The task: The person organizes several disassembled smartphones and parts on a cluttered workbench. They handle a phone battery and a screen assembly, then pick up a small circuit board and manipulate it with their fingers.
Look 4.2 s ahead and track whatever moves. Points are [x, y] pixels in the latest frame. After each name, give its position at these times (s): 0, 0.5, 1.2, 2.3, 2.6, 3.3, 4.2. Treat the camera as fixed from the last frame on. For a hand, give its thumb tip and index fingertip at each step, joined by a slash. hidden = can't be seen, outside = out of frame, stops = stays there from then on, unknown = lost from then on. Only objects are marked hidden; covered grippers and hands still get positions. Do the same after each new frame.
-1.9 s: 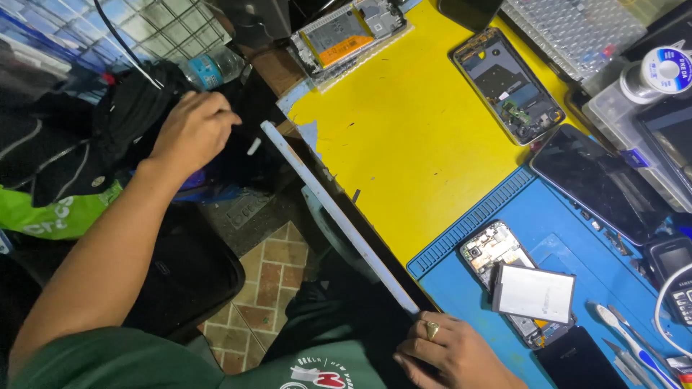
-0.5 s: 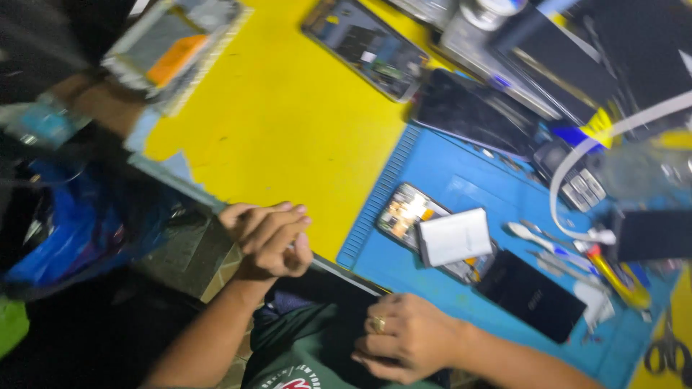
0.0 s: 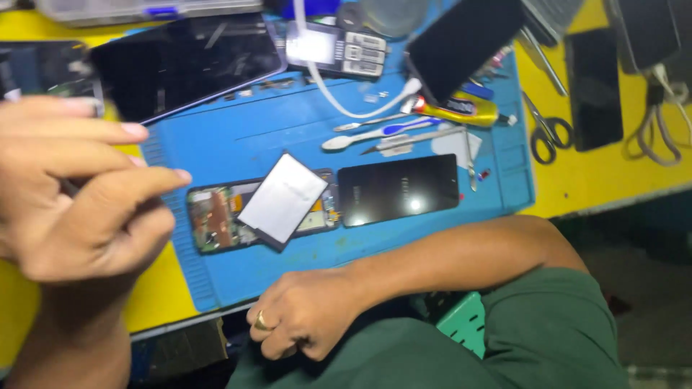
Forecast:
left hand: [148, 160]/[184, 170] [123, 141]/[141, 158] [146, 131]/[174, 158] [46, 94]/[100, 103] [42, 100]/[94, 106] [117, 133]/[157, 149] [111, 125]/[149, 140]
right hand: [297, 335]/[299, 342] [286, 356]/[286, 340] [286, 350]/[287, 335] [266, 343]/[274, 352] [244, 369]/[269, 357] [234, 375]/[278, 345] [251, 361]/[292, 342]

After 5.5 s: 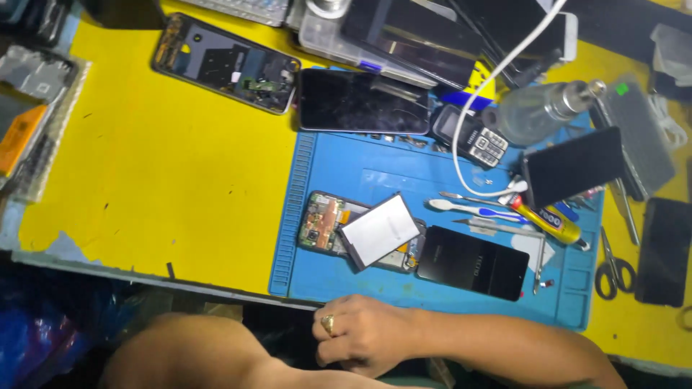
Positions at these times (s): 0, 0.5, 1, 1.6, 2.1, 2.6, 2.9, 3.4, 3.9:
black smartphone: [121, 11] [121, 11] outside outside outside stops
right hand: [331, 361]/[328, 361] [322, 356]/[325, 372] [326, 351]/[324, 376] [320, 353]/[328, 375] [309, 388]/[327, 369] [303, 378]/[331, 363] [306, 387]/[326, 367] stops

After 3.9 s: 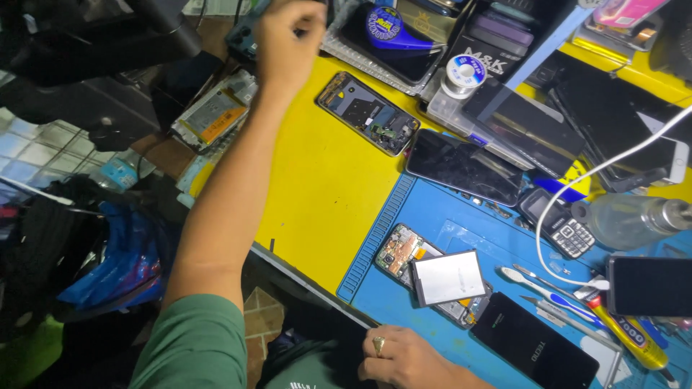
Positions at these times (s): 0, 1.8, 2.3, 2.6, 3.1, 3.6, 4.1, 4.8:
blue-gray phone back cover: [247, 35] [247, 35] [247, 35] [247, 35] [247, 35] [264, 15] [241, 29] [256, 23]

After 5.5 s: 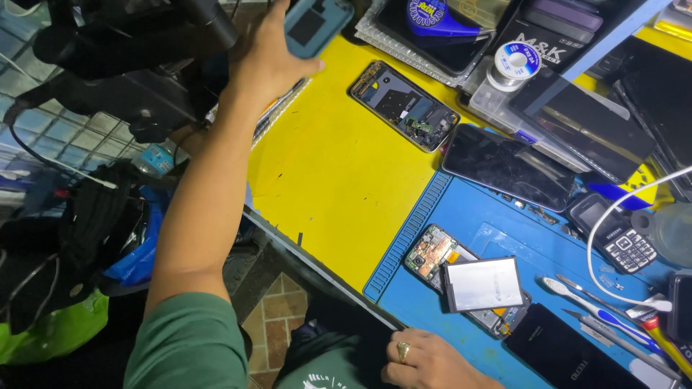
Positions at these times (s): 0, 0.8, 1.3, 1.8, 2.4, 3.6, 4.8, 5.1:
blue-gray phone back cover: [314, 26] [326, 177] [326, 177] [326, 177] hidden hidden hidden hidden
phone frame with orange label: [272, 90] [272, 90] [272, 90] [262, 87] [342, 174] [298, 134] stops
bubble wrap pouch: [281, 108] [281, 108] [281, 108] [281, 108] [281, 108] [310, 127] [327, 144] [327, 144]
black phone with rubber band: hidden hidden [163, 90] [163, 90] [163, 90] [163, 90] [163, 90] [192, 83]
left hand: [319, 62]/[291, 2] [244, 138]/[231, 131] [211, 113]/[202, 101] [257, 120]/[226, 70] [334, 212]/[318, 157] [325, 186]/[311, 147] [264, 105]/[255, 81] [229, 92]/[195, 61]

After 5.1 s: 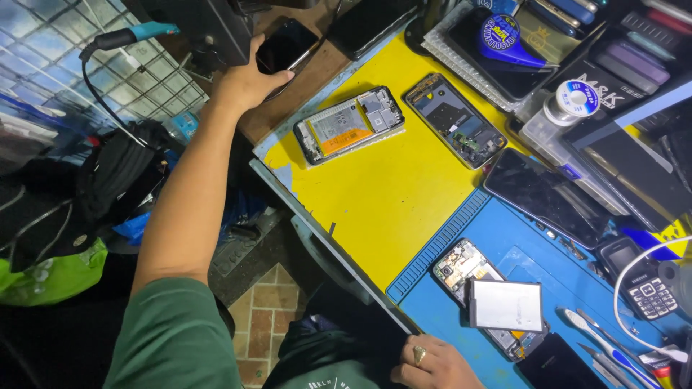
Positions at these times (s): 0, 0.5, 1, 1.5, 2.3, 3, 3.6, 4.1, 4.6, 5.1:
phone frame with orange label: [348, 124] [348, 124] [348, 124] [348, 124] [348, 124] [348, 124] [348, 124] [356, 121] [329, 99] hidden
bubble wrap pouch: [359, 145] [359, 145] [359, 145] [359, 145] [359, 145] [359, 145] [359, 145] [374, 138] [337, 116] hidden
black phone with rubber band: [277, 54] [293, 55] [320, 68] [335, 65] [403, 180] [405, 193] [398, 191] [391, 194] stops
left hand: [289, 72]/[262, 36] [304, 84]/[274, 38] [317, 96]/[305, 52] [319, 87]/[317, 92] [395, 210]/[394, 162] [395, 226]/[404, 163] [403, 220]/[397, 157] [365, 155]/[364, 86] [341, 123]/[328, 63] unknown
right hand: [384, 379]/[393, 375] [384, 379]/[394, 376] [383, 378]/[396, 377] [380, 378]/[398, 378] [388, 375]/[400, 380] [391, 372]/[401, 379] [389, 374]/[401, 380] [385, 378]/[401, 381] [397, 368]/[403, 381] [428, 379]/[413, 383]

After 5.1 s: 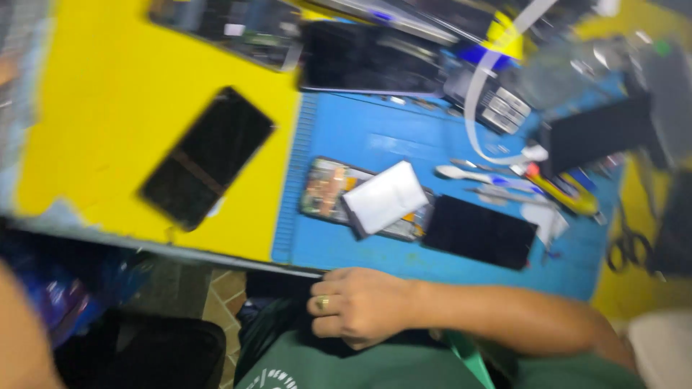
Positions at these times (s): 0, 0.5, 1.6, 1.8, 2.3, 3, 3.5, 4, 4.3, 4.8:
black phone with rubber band: [208, 158] [208, 158] [208, 158] [208, 158] [208, 158] [219, 139] [282, 87] [353, 65] [299, 80] [222, 123]
right hand: [329, 325]/[328, 327] [318, 313]/[320, 316] [375, 234]/[382, 175] [361, 242]/[380, 167] [341, 310]/[357, 308] [342, 313]/[368, 316] [411, 184]/[422, 204] [455, 143]/[456, 156] outside/[674, 137] outside/[685, 111]

